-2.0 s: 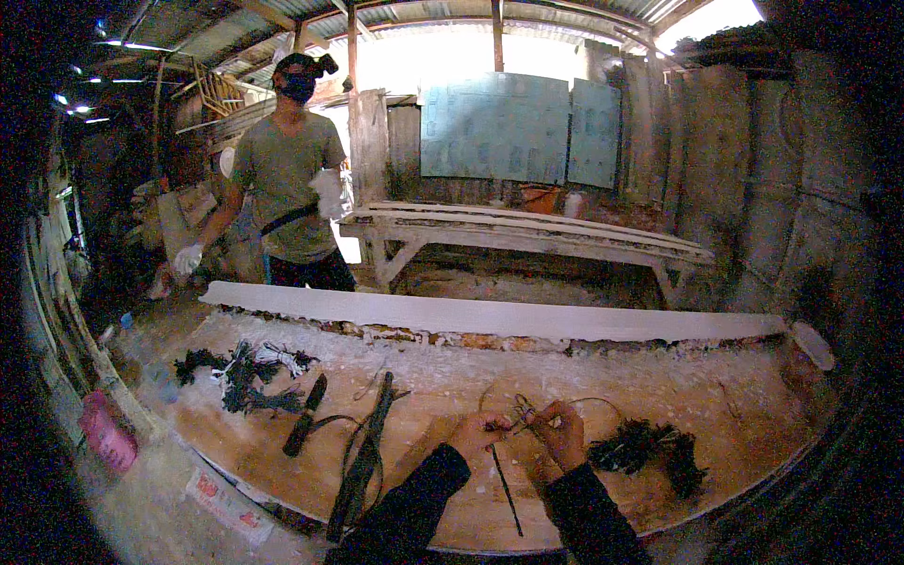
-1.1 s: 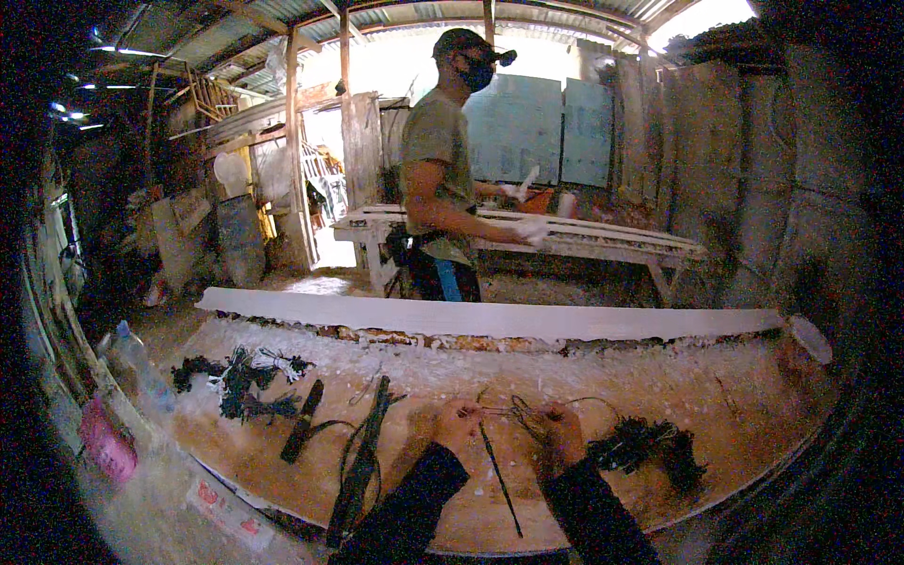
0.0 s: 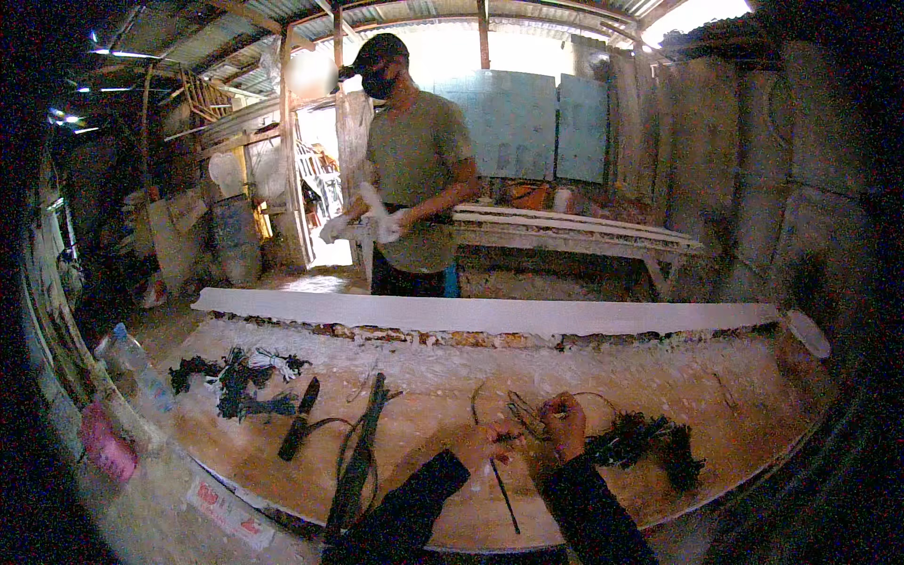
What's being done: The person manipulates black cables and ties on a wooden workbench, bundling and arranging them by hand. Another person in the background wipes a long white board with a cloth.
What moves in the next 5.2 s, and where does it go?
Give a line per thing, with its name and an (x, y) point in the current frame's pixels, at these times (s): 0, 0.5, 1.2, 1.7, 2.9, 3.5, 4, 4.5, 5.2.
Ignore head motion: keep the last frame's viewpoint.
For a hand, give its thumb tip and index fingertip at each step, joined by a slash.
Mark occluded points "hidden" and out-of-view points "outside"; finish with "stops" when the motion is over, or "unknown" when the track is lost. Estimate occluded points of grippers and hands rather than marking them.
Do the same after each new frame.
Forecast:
thin black rubber strip: (528, 428) (524, 424) (470, 418) (483, 411) (525, 416) hidden hidden hidden hidden
thin black rubber strip: (497, 475) (497, 475) (497, 475) (497, 475) (497, 475) (496, 430) (484, 407) (495, 393) (516, 376)
left hand: (513, 448)/(518, 437) (512, 437)/(513, 432) (451, 392)/(447, 392) (454, 390)/(450, 395) (470, 428)/(482, 422) (474, 418)/(480, 416) (449, 390)/(451, 386) (436, 385)/(433, 382) (448, 398)/(446, 393)
right hand: (542, 409)/(548, 407) (543, 407)/(545, 404) (492, 445)/(496, 447) (505, 430)/(513, 422) (531, 421)/(539, 414) (511, 438)/(511, 427) (520, 428)/(519, 429) (562, 405)/(553, 406) (591, 388)/(586, 372)

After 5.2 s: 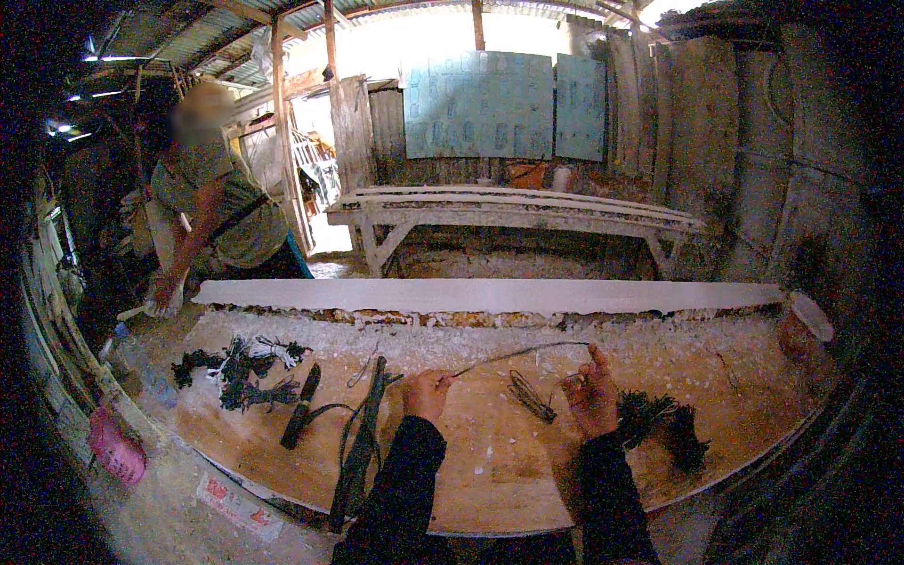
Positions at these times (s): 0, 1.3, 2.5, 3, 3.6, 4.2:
thin black rubber strip: (514, 353) (508, 367) (475, 368) stops
left hand: (450, 380)/(448, 375) (512, 409)/(513, 394) (494, 387)/(493, 392) (498, 393)/(497, 395) stops
right hand: (594, 366)/(589, 350) (518, 404)/(523, 401) (513, 411)/(510, 395) (516, 406)/(518, 397) (517, 407)/(515, 398) (509, 410)/(507, 403)

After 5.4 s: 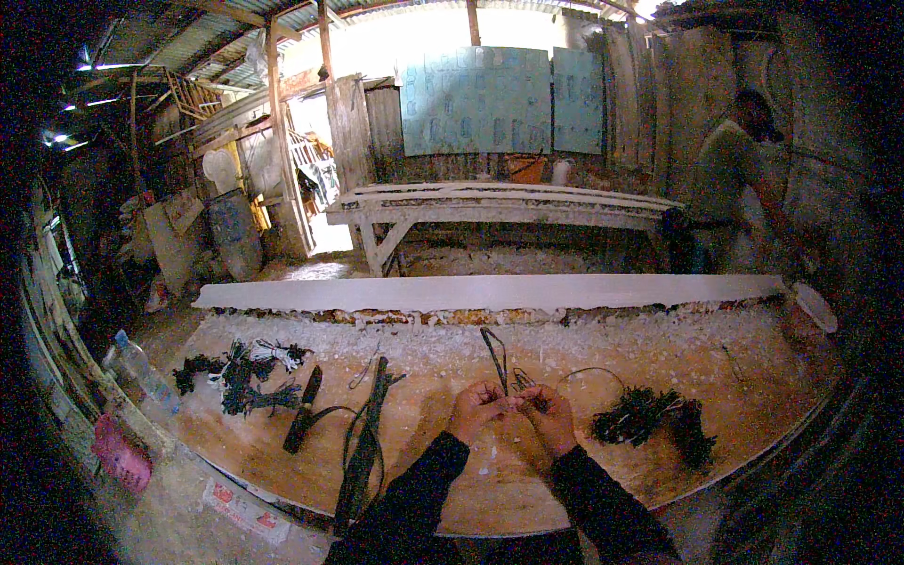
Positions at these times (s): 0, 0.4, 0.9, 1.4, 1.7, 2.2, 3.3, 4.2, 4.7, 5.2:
thin black rubber strip: (499, 364) (507, 366) (523, 389) (530, 390) (516, 398) (514, 403) (513, 400) stops

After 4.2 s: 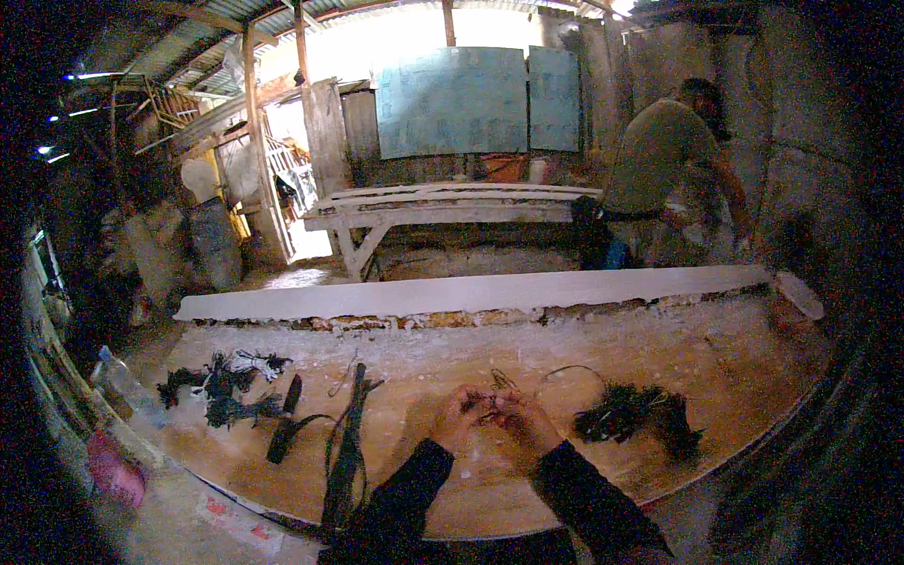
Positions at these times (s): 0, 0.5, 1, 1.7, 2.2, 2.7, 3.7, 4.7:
thin black rubber strip: (490, 407) (489, 404) (488, 401) (485, 407) (491, 412) (489, 413) (502, 390) (486, 394)
left hand: (488, 401)/(486, 398) (486, 404)/(484, 396) (485, 405)/(485, 398) (468, 399)/(468, 397) (490, 411)/(489, 408) (478, 410)/(480, 407) (487, 414)/(489, 389) (473, 398)/(460, 378)

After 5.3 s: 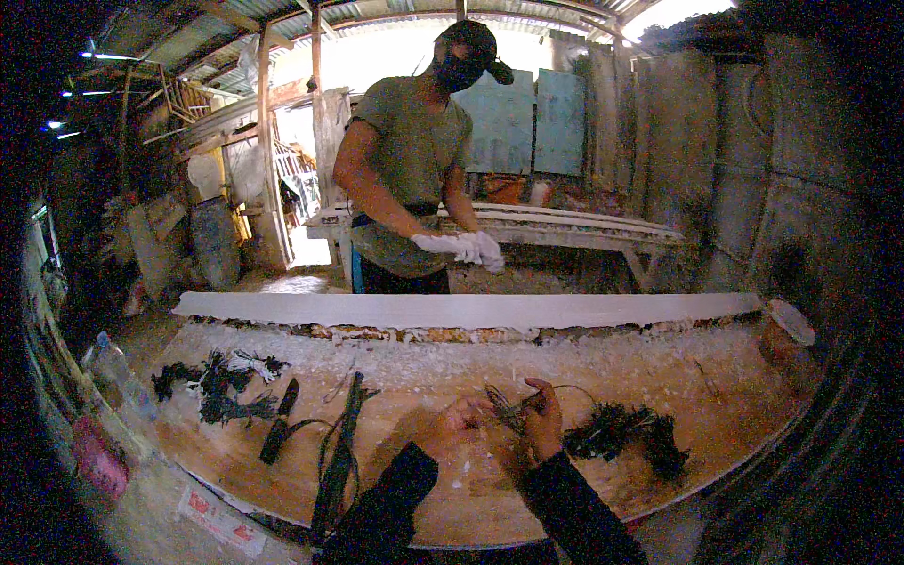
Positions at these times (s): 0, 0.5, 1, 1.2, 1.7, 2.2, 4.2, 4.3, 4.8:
thin black rubber strip: (511, 410) (457, 413) (468, 420) (476, 414) (505, 426) (461, 409) (484, 413) (498, 421) (485, 403)
left hand: (485, 434)/(489, 409) (438, 394)/(431, 394) (451, 403)/(449, 402) (463, 412)/(457, 411) (494, 451)/(489, 447) (441, 394)/(436, 392) (472, 422)/(473, 417) (487, 435)/(489, 430) (468, 407)/(461, 407)
right hand: (517, 407)/(528, 387) (481, 438)/(476, 430) (486, 436)/(482, 434) (494, 429)/(497, 425) (519, 408)/(518, 393) (487, 432)/(484, 431) (499, 425)/(502, 425) (512, 418)/(516, 417) (515, 406)/(517, 401)

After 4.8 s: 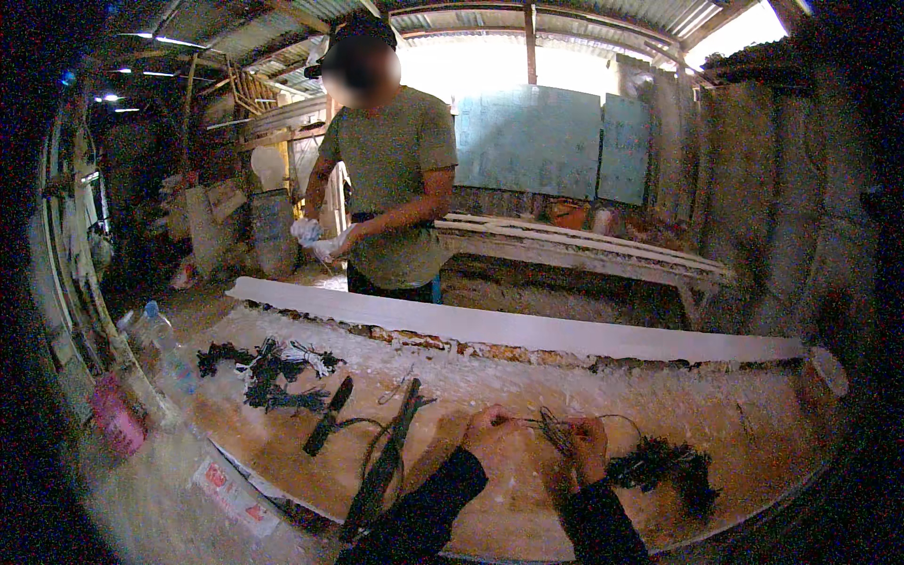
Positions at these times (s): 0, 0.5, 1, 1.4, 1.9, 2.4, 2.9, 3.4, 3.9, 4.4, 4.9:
thin black rubber strip: (537, 422) (517, 440) (565, 446) (538, 423) (526, 442) (572, 445) (529, 425) (530, 441) (566, 439) (516, 435) (545, 436)
left hand: (519, 424)/(512, 424) (509, 423)/(506, 420) (549, 472)/(554, 466) (520, 421)/(515, 421) (517, 425)/(514, 424) (562, 468)/(559, 461) (515, 415)/(508, 416) (520, 428)/(516, 425) (554, 459)/(557, 457) (513, 413)/(508, 413) (536, 442)/(537, 435)
right hand: (566, 428)/(569, 423) (526, 466)/(528, 460) (575, 424)/(581, 426) (563, 436)/(564, 434) (536, 461)/(538, 457) (576, 421)/(578, 416) (547, 436)/(550, 429) (536, 456)/(540, 452) (573, 426)/(575, 421) (531, 460)/(531, 453) (555, 439)/(558, 433)

